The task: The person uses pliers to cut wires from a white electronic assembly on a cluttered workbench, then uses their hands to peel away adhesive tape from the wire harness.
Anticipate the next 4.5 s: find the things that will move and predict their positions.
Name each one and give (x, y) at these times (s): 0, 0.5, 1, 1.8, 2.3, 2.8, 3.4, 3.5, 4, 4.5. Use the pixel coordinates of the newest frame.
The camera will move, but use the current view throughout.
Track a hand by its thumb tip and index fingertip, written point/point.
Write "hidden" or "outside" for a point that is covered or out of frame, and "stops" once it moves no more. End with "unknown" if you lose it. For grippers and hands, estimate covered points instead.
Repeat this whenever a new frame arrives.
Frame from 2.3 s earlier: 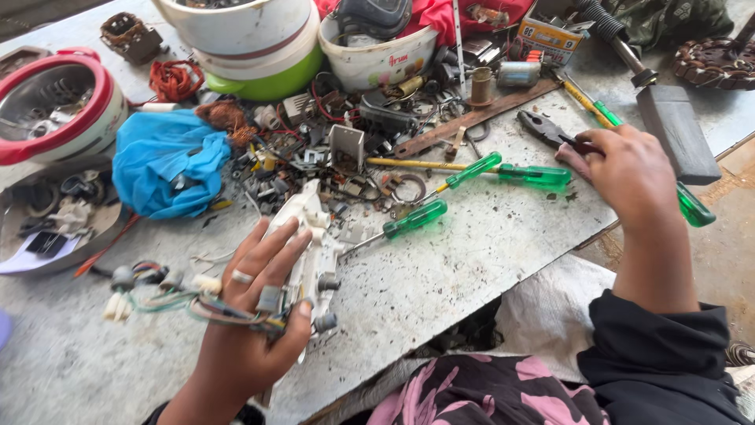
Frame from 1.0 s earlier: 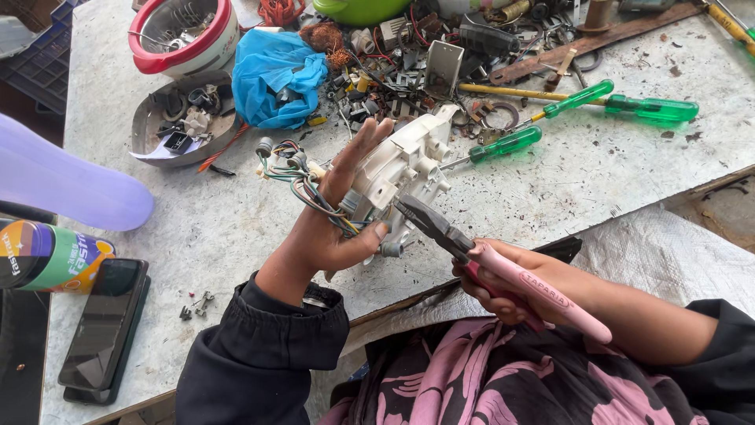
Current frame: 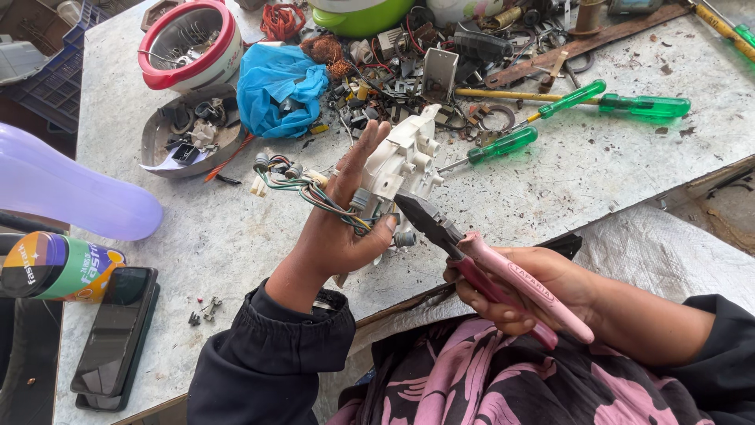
white plastic instrument housing: (399, 175) (400, 174) (396, 167) (387, 168) (374, 172) (366, 154) (375, 168) (369, 177) (377, 170) (375, 169)
pink-handled pliers: (474, 254) (468, 261) (459, 246) (442, 231) (437, 189) (424, 191) (451, 204) (460, 210) (521, 184) (555, 159)
multicolored wire harness with sockets: (316, 195) (317, 198) (311, 197) (305, 195) (298, 193) (290, 175) (292, 185) (311, 193) (315, 180) (318, 170)
left hand: (384, 222)/(372, 124) (392, 225)/(377, 130) (382, 224)/(365, 122) (381, 219)/(358, 121) (371, 197)/(365, 131) (359, 188)/(339, 111) (360, 200)/(332, 129) (358, 198)/(328, 127) (373, 189)/(332, 110) (349, 183)/(320, 117)
right hand: (483, 247)/(453, 274) (475, 269)/(458, 247) (477, 252)/(466, 221) (459, 238)/(457, 211) (460, 189)/(433, 160) (447, 269)/(426, 154) (475, 257)/(451, 168) (484, 251)/(455, 175) (525, 215)/(517, 156) (572, 183)/(543, 141)

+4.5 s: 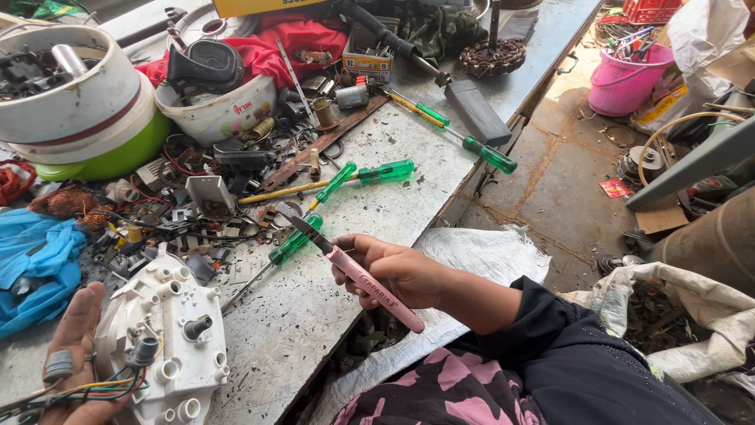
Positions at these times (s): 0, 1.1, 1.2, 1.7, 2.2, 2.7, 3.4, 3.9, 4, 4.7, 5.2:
white plastic instrument housing: (168, 342) (167, 381) (167, 377) (173, 363) (181, 360) (179, 369) (177, 363) (183, 355) (173, 367) (182, 341) (185, 332)
pink-handled pliers: (340, 260) (278, 360) (272, 360) (253, 364) (254, 320) (256, 333) (251, 325) (278, 317) (282, 319) (288, 348) (287, 353)
multicolored wire harness with sockets: (77, 387) (64, 405) (63, 405) (80, 391) (64, 401) (67, 403) (73, 404) (100, 379) (87, 392) (67, 382) (76, 381)
left hand: (132, 380)/(62, 318) (125, 391)/(131, 318) (131, 389)/(133, 318) (147, 379)/(131, 323) (152, 374)/(121, 319) (196, 373)/(129, 326) (186, 370)/(113, 325) (201, 366)/(172, 307) (195, 373)/(184, 332) (179, 365)/(133, 298) (200, 349)/(140, 309)
right hand: (359, 276)/(325, 246) (285, 385)/(257, 334) (283, 385)/(258, 335) outside/(243, 333) (285, 333)/(226, 313) (278, 354)/(237, 317) (264, 349)/(235, 312) (287, 328)/(265, 301) (293, 327)/(277, 307) (297, 339)/(290, 360) (294, 339)/(284, 327)

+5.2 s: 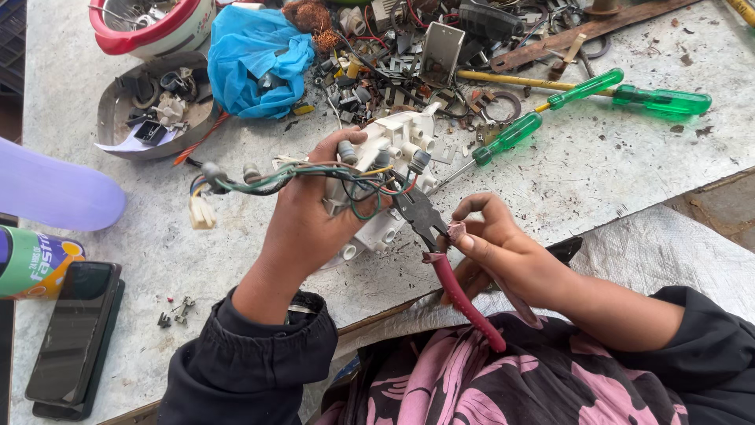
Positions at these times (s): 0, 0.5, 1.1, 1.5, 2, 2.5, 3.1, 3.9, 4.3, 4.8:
white plastic instrument housing: (387, 177) (380, 175) (378, 184) (393, 187) (412, 181) (414, 168) (413, 173) (402, 184) (388, 186) (363, 178)
pink-handled pliers: (448, 244) (452, 229) (470, 211) (473, 212) (468, 213) (465, 208) (462, 210) (453, 211) (546, 177) (511, 215)
multicolored wire harness with sockets: (301, 172) (306, 187) (298, 179) (313, 167) (333, 162) (330, 158) (321, 162) (327, 136) (311, 138) (242, 139)
left hand: (392, 199)/(360, 135) (383, 193)/(347, 137) (381, 201)/(353, 141) (382, 199)/(362, 137) (386, 183)/(384, 138) (383, 173)/(365, 122) (382, 169)/(371, 125) (382, 183)/(346, 127) (372, 175)/(325, 112) (283, 143)/(250, 109)
right hand: (465, 236)/(454, 218) (437, 298)/(455, 204) (473, 229)/(462, 174) (488, 223)/(466, 201) (491, 206)/(454, 214) (492, 202)/(455, 204) (488, 199)/(454, 207) (480, 214)/(464, 176) (547, 206)/(543, 160) (515, 250)/(505, 209)

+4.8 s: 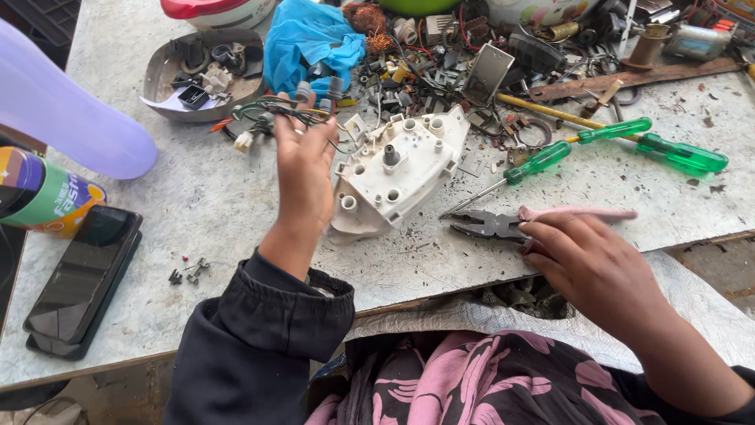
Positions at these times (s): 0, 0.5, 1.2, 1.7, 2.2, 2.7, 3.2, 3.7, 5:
white plastic instrument housing: (396, 171) (396, 171) (401, 182) (400, 192) (412, 186) (420, 181) (432, 183) (426, 190) (422, 153)
pink-handled pliers: (531, 230) (533, 240) (530, 232) (452, 238) (449, 234) (442, 241) (445, 225) (476, 203) (462, 216)
multicolored wire harness with sockets: (285, 113) (298, 106) (319, 128) (328, 145) (339, 166) (342, 173) (362, 176) (354, 152) (359, 158)
left hand: (325, 123)/(297, 87) (348, 121)/(350, 98) (358, 144)/(373, 121) (385, 164)/(393, 129) (397, 187)/(405, 177) (396, 187)/(409, 150) (409, 179)/(429, 143) (444, 204)/(361, 104) (418, 194)/(388, 98)
right hand: (529, 264)/(526, 224) (570, 280)/(542, 224) (607, 283)/(553, 249) (531, 266)/(471, 241) (523, 260)/(460, 228) (478, 269)/(456, 240) (457, 285)/(461, 204) (494, 235)/(501, 183) (485, 227)/(492, 205)

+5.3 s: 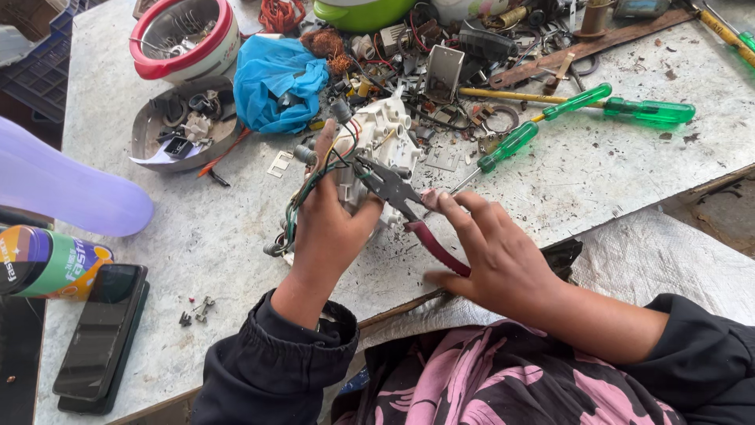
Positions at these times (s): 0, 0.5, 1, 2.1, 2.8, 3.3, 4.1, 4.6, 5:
white plastic instrument housing: (380, 159) (382, 153) (393, 145) (386, 147) (391, 150) (385, 147) (380, 149) (374, 159) (378, 159)
pink-handled pliers: (425, 215) (447, 203) (438, 213) (455, 181) (459, 188) (452, 185) (443, 186) (439, 178) (450, 197)
multicolored wire harness with sockets: (316, 177) (323, 180) (325, 174) (333, 181) (324, 186) (314, 179) (314, 181) (313, 178) (316, 186)
left hand: (377, 193)/(329, 122) (397, 193)/(326, 124) (399, 191)/(306, 114) (400, 189)/(312, 116) (399, 191)/(307, 117) (389, 185)/(295, 116) (381, 191)/(348, 146) (381, 188)/(354, 147) (381, 194)/(349, 146)
right hand: (430, 271)/(447, 195) (465, 233)/(453, 203) (471, 216)/(425, 228) (474, 216)/(476, 152) (465, 219)/(467, 184) (469, 216)/(456, 179) (472, 231)/(449, 195) (468, 219)/(458, 200) (476, 243)/(454, 220)

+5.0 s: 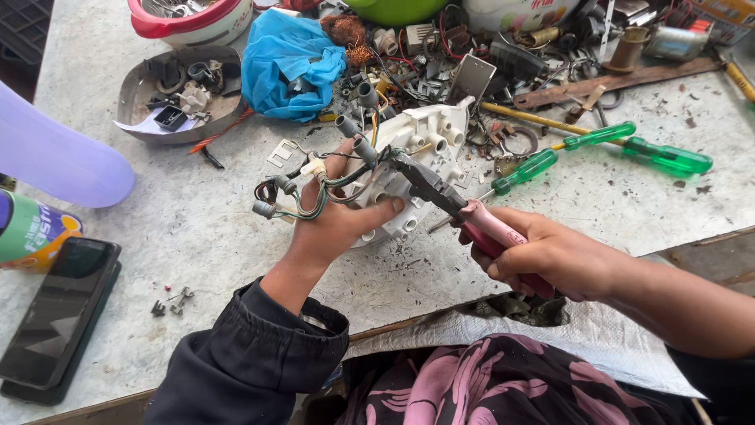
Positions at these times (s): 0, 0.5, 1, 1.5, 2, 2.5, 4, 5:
white plastic instrument housing: (401, 165) (385, 150) (381, 151) (367, 144) (379, 153) (381, 146) (354, 172) (394, 160)
pink-handled pliers: (470, 217) (449, 195) (459, 182) (442, 159) (426, 187) (419, 202) (411, 179) (442, 216)
multicolored wire harness with sockets: (330, 183) (314, 172) (314, 181) (322, 172) (321, 167) (315, 169) (327, 183) (358, 210)
left hand: (399, 204)/(371, 146) (384, 187)/(341, 126) (392, 184)/(346, 128) (391, 179)/(343, 129) (393, 185)/(336, 116) (386, 181)/(374, 139) (347, 182)/(305, 137) (353, 179)/(340, 112)
right hand: (491, 270)/(469, 241) (469, 246)/(465, 231) (462, 215)/(477, 160) (441, 183)/(457, 145) (438, 238)/(431, 188) (440, 251)/(406, 230) (411, 227)/(433, 174) (444, 276)/(431, 237)

